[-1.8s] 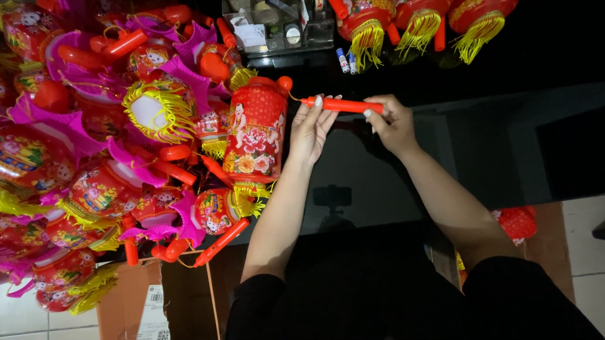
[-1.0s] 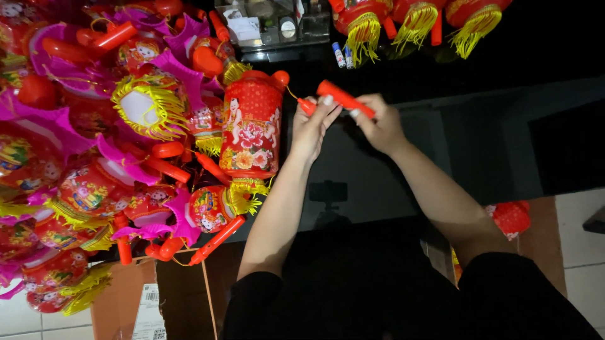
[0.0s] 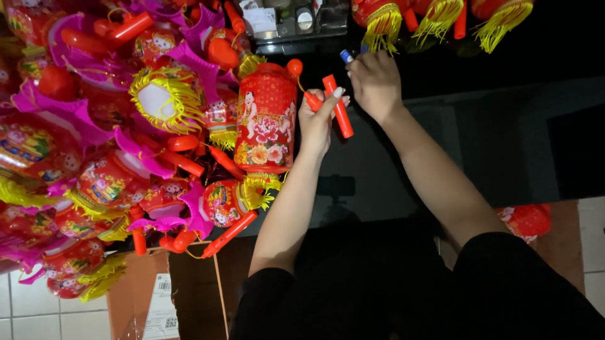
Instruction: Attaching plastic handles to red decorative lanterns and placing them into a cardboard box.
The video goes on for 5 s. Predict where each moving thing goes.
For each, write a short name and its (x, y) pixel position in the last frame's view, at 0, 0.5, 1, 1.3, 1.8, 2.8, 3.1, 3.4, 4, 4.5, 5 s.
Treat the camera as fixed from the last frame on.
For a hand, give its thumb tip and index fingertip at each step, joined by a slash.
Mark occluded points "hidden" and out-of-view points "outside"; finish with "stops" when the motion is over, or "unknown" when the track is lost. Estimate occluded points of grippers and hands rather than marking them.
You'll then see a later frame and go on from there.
red plastic handle tube: (338, 107) (331, 101) (339, 102) (347, 100) (338, 102) (341, 103) (341, 104) (340, 105) (340, 106) (333, 96) (363, 99)
blue and white battery: (349, 59) (353, 56) (358, 70) (364, 73) hidden hidden hidden hidden hidden hidden hidden
blue and white battery: (364, 50) (364, 50) (364, 50) (364, 50) (363, 62) (373, 56) (362, 70) (358, 72) (351, 81) (331, 74) hidden
left hand: (337, 93)/(322, 99) (335, 93)/(323, 100) (346, 101)/(328, 105) (354, 105)/(333, 107) (344, 102)/(325, 104) (347, 102)/(328, 105) (348, 102)/(328, 106) (348, 103)/(328, 106) (349, 103)/(328, 106) (328, 91)/(320, 102) (314, 85)/(327, 84)
right hand: (353, 70)/(353, 67) (363, 58)/(363, 46) (367, 61)/(369, 56) (369, 63)/(368, 56) (360, 63)/(366, 47) (367, 60)/(363, 45) (361, 76)/(367, 57) (361, 71)/(358, 48) (352, 80)/(355, 76) (332, 110)/(328, 82) (367, 102)/(359, 86)

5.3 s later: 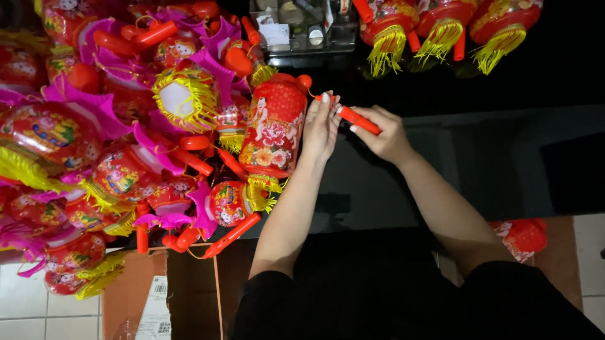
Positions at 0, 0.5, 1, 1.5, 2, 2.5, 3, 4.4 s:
red plastic handle tube: (359, 121) (363, 119) (368, 121) (367, 120) (372, 123) (369, 126) (371, 116) (373, 130)
left hand: (327, 96)/(332, 92) (341, 101)/(338, 91) (349, 107)/(344, 90) (350, 109)/(345, 96) (355, 111)/(347, 89) (354, 112)/(345, 92) (350, 108)/(345, 94) (358, 113)/(350, 93)
right hand: (351, 127)/(352, 110) (358, 119)/(360, 110) (368, 120)/(360, 116) (363, 129)/(366, 121) (369, 120)/(363, 113) (365, 124)/(361, 122) (364, 124)/(362, 111) (364, 125)/(363, 117)

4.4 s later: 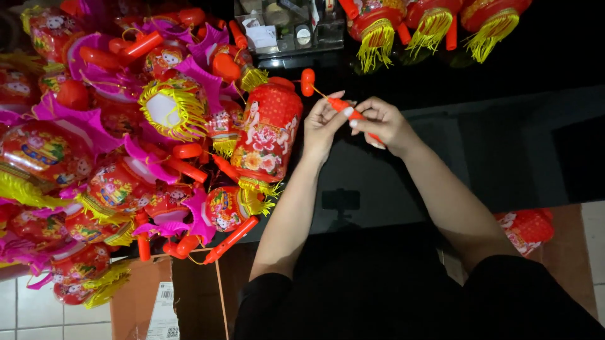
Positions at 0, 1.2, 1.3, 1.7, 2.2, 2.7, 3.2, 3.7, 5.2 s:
red plastic handle tube: (365, 127) (374, 133) (379, 136) (378, 135) (374, 131) (377, 129) (366, 122) (361, 115) (361, 119)
left hand: (348, 111)/(340, 92) (356, 128)/(353, 112) (357, 134)/(357, 115) (355, 131)/(355, 111) (353, 125)/(349, 109) (353, 123)/(349, 101) (344, 112)/(338, 101) (339, 107)/(337, 93) (345, 110)/(340, 96)
right hand: (355, 123)/(354, 115) (363, 130)/(361, 133) (364, 130)/(361, 137) (363, 139)/(363, 131) (364, 130)/(359, 128) (363, 122)/(362, 120) (359, 120)/(356, 115) (353, 119)/(355, 108) (354, 122)/(352, 112)

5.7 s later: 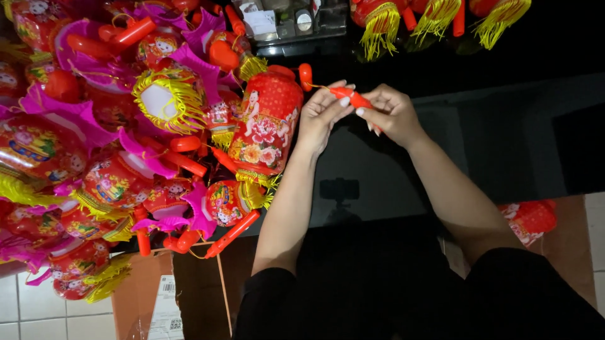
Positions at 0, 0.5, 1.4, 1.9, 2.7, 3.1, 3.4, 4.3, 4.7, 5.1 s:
red plastic handle tube: (367, 110) (365, 105) (370, 109) (366, 109) (376, 120) (377, 122) (377, 126) (372, 125) stops
left hand: (348, 99)/(345, 82) (333, 96)/(333, 78) (350, 104)/(345, 87) (350, 100)/(346, 83) (353, 110)/(347, 85) (354, 111)/(350, 88) (354, 117)/(353, 95) (349, 114)/(351, 91) (350, 104)/(352, 90) (350, 115)/(353, 88)
right hand: (361, 110)/(360, 100) (358, 109)/(357, 92) (363, 112)/(361, 101) (361, 114)/(361, 106) (366, 113)/(361, 115) (362, 119)/(365, 115) (364, 115)/(359, 124) (364, 105)/(361, 128) (356, 116)/(352, 117) (361, 106)/(366, 136)

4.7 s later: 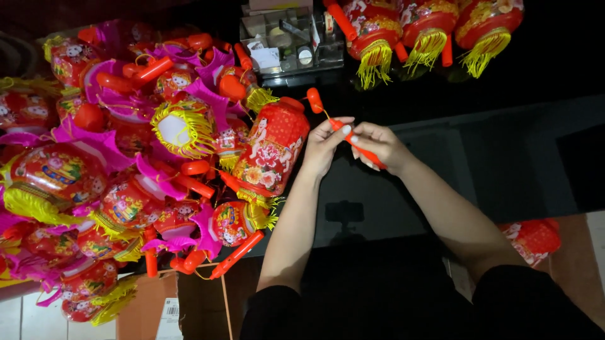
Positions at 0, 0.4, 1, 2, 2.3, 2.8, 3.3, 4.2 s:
red cylindrical lantern with floral print: (272, 148) (272, 148) (272, 148) (310, 142) (315, 140) (329, 161) (336, 171) (341, 197)
red plastic handle tube: (365, 150) (368, 152) (368, 150) (375, 126) (370, 142) (380, 162) (391, 163) (396, 219)
left hand: (348, 129)/(350, 116) (348, 139)/(351, 114) (347, 135)/(352, 113) (328, 164)/(279, 125) (309, 153)/(300, 135) (320, 180)/(317, 153) (343, 208)/(303, 150) (325, 221)/(319, 219)
right hand: (354, 140)/(351, 141) (359, 131)/(364, 158) (362, 134)/(355, 148) (375, 111)/(362, 114) (371, 127)/(360, 125) (380, 142)/(365, 144) (375, 176)/(381, 163) (394, 217)/(386, 212)

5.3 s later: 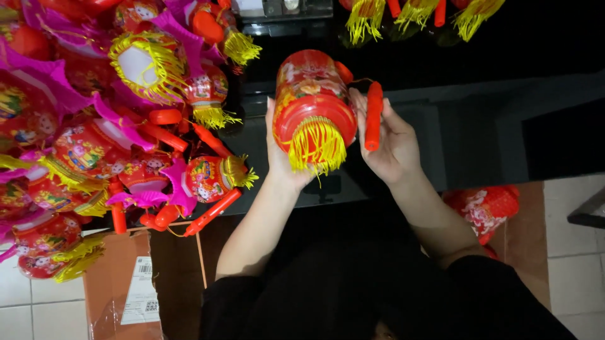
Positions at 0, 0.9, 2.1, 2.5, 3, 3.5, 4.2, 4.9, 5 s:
red cylindrical lantern with floral print: (314, 102) (326, 112) (333, 123) (327, 123) (332, 143) (328, 117) (311, 94) (313, 98) (316, 98)
red plastic handle tube: (373, 119) (381, 126) (377, 116) (363, 126) (389, 144) (395, 137) (380, 108) stops
left hand: (272, 101)/(324, 92) (335, 144)/(301, 103) (329, 149)/(326, 110) (337, 145)/(324, 105) (313, 156)/(322, 163) (300, 146)/(295, 86) (269, 78)/(317, 86) (280, 79)/(325, 82) (281, 79)/(326, 82)
right hand: (385, 104)/(360, 94) (393, 100)/(371, 99) (389, 97)/(364, 95) (362, 121)/(358, 106) (391, 173)/(377, 172) (386, 144)/(379, 107) (391, 81)/(358, 87) (388, 89)/(362, 98) (391, 87)/(363, 95)

